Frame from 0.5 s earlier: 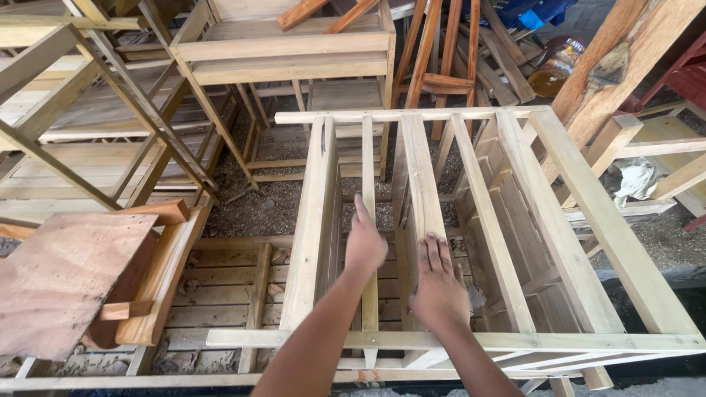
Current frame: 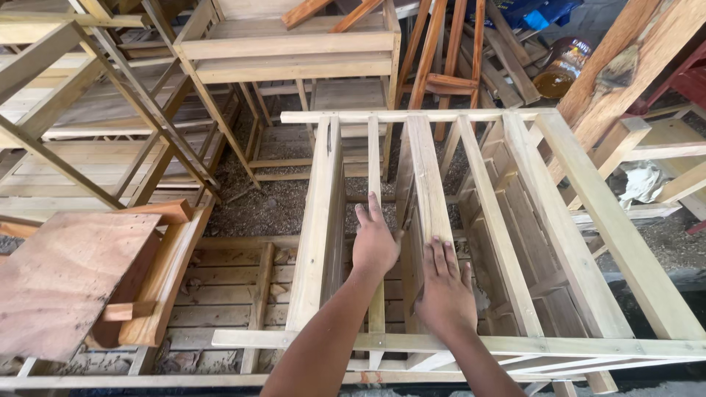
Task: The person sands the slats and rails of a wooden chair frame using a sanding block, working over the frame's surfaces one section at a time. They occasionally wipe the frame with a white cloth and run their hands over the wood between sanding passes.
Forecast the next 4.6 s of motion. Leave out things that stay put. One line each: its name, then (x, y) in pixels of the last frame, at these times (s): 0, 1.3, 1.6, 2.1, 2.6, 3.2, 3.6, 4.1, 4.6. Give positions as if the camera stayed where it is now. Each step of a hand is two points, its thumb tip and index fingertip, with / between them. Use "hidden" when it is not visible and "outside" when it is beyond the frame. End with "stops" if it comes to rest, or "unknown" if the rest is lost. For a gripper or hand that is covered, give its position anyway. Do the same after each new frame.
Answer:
left hand: (400, 231)/(364, 193) (400, 284)/(388, 251) (396, 215)/(382, 191) (405, 283)/(402, 253) (415, 288)/(412, 259) (395, 169)/(397, 168) (389, 281)/(399, 261) (401, 229)/(414, 197) (457, 185)/(447, 157)
right hand: (425, 299)/(431, 243) (414, 267)/(422, 218) (419, 272)/(426, 222) (421, 276)/(429, 224) (419, 271)/(428, 219) (422, 277)/(428, 223) (416, 257)/(429, 222) (485, 276)/(492, 232) (484, 281)/(486, 234)

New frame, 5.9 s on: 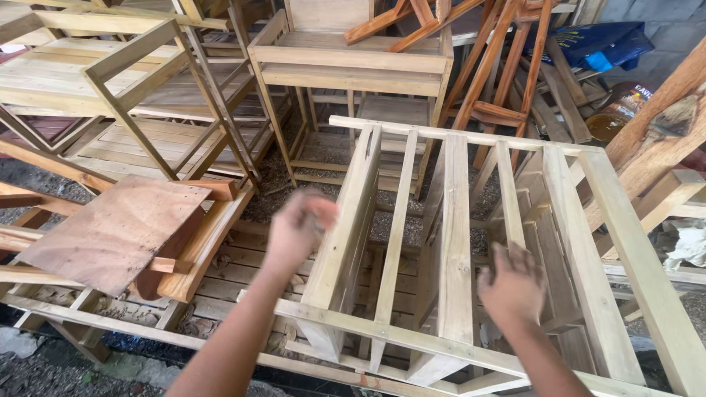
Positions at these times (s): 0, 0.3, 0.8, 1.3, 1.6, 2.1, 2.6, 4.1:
white-backed orange sandpaper: (321, 208) (337, 250) (336, 295) (356, 256) (341, 260) (347, 273) (337, 289) (352, 219)
left hand: (319, 212)/(329, 205) (330, 256)/(339, 232) (335, 312)/(334, 274) (355, 282)/(356, 253) (348, 281)/(338, 259) (355, 293)/(330, 263) (344, 320)/(325, 279) (353, 230)/(360, 211)
right hand: (487, 270)/(499, 241) (395, 265)/(393, 248) (386, 265)/(396, 227) (392, 257)/(402, 222) (391, 257)/(401, 225) (384, 256)/(397, 225) (382, 263)/(390, 225) (371, 193)/(396, 178)

